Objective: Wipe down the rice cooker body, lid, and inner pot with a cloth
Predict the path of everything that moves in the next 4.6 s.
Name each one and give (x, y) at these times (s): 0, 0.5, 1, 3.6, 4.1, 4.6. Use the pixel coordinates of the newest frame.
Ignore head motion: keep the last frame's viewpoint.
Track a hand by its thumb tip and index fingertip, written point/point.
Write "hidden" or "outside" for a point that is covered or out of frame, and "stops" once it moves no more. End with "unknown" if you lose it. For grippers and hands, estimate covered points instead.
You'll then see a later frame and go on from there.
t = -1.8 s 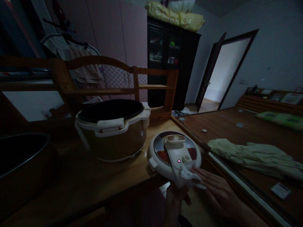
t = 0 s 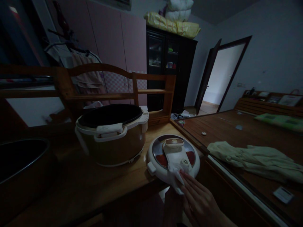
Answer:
white wiping cloth: (178, 176) (210, 152) (174, 159) (165, 157) (160, 147) (163, 156)
right hand: (188, 199)/(178, 185) (222, 164)/(212, 165) (180, 156)/(174, 161) (171, 164)/(166, 165) (162, 159)/(162, 159) (170, 163)/(170, 166)

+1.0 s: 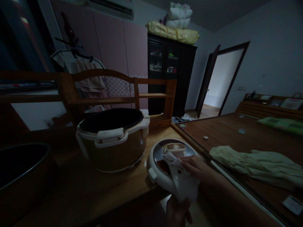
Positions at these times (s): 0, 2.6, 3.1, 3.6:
white wiping cloth: (176, 166) (167, 163) (161, 152) (165, 162)
right hand: (182, 162)/(176, 168) (173, 170)/(168, 171) (163, 165)/(163, 165) (171, 169)/(172, 173)

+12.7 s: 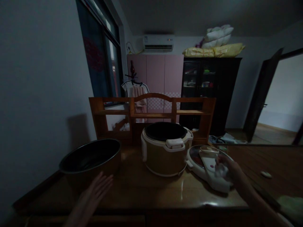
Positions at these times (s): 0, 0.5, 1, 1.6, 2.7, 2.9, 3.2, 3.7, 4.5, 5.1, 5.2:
white wiping cloth: (221, 170) (188, 203) (182, 200) (175, 195) (166, 184) (147, 158) (112, 150) (116, 156) (133, 143) (124, 154) (122, 155)
gold inner pot with black lining: (93, 163) (93, 163) (94, 163) (97, 163) (110, 166) (108, 169) (106, 171) (108, 169) (113, 168) (112, 169) (110, 169)
right hand: (216, 154)/(218, 164) (183, 183)/(186, 192) (178, 180)/(180, 190) (181, 190)/(176, 188) (171, 174)/(164, 175) (155, 160)/(152, 154) (115, 154)/(112, 141) (115, 172)/(109, 157) (130, 148)/(131, 136) (118, 168)/(116, 151) (116, 173)/(115, 153)

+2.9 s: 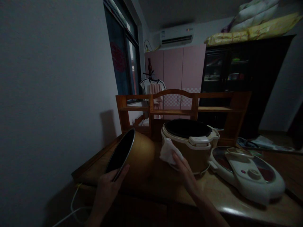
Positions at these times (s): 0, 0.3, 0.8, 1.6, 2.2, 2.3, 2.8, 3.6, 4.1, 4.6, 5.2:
white wiping cloth: (170, 153) (140, 142) (144, 147) (156, 137) (149, 146) (148, 147) (143, 153) (141, 150) (139, 156) (150, 143) (154, 130)
left hand: (125, 169)/(125, 174) (124, 168)/(119, 183) (125, 165)/(117, 180) (133, 163)/(126, 176) (131, 161)/(123, 173) (129, 161)/(118, 173) (123, 160)/(110, 168) (123, 157)/(115, 167) (123, 157)/(118, 166) (123, 157)/(115, 167) (125, 158)/(114, 167)
right hand: (179, 156)/(174, 149) (142, 145)/(139, 133) (143, 161)/(138, 147) (155, 141)/(155, 131) (145, 159)/(143, 143) (143, 162)/(142, 144) (152, 166)/(147, 149) (154, 153)/(144, 146) (149, 154)/(137, 148) (157, 148)/(150, 137) (159, 140)/(156, 125)

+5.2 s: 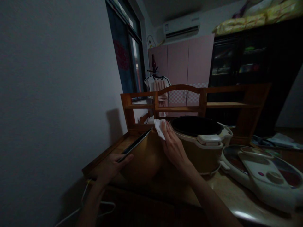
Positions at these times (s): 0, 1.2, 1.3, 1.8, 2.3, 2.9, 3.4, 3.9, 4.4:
white wiping cloth: (160, 128) (154, 140) (153, 142) (146, 158) (169, 137) (152, 138) (149, 163) (172, 153) (150, 130)
gold inner pot with black lining: (141, 156) (139, 157) (139, 156) (144, 150) (142, 150) (142, 151) (141, 149) (137, 152) (136, 156)
left hand: (132, 156)/(121, 165) (131, 160)/(120, 170) (133, 158)/(123, 169) (138, 146)/(134, 154) (135, 143)/(133, 151) (137, 143)/(136, 148) (136, 141)/(133, 149) (130, 151)/(128, 153) (129, 162)/(126, 164)
right hand: (165, 139)/(162, 123) (152, 153)/(149, 138) (152, 157)/(149, 142) (149, 177)/(142, 161) (170, 145)/(164, 137) (150, 151)/(146, 138) (153, 182)/(144, 168) (176, 165)/(171, 152) (153, 131)/(146, 135)

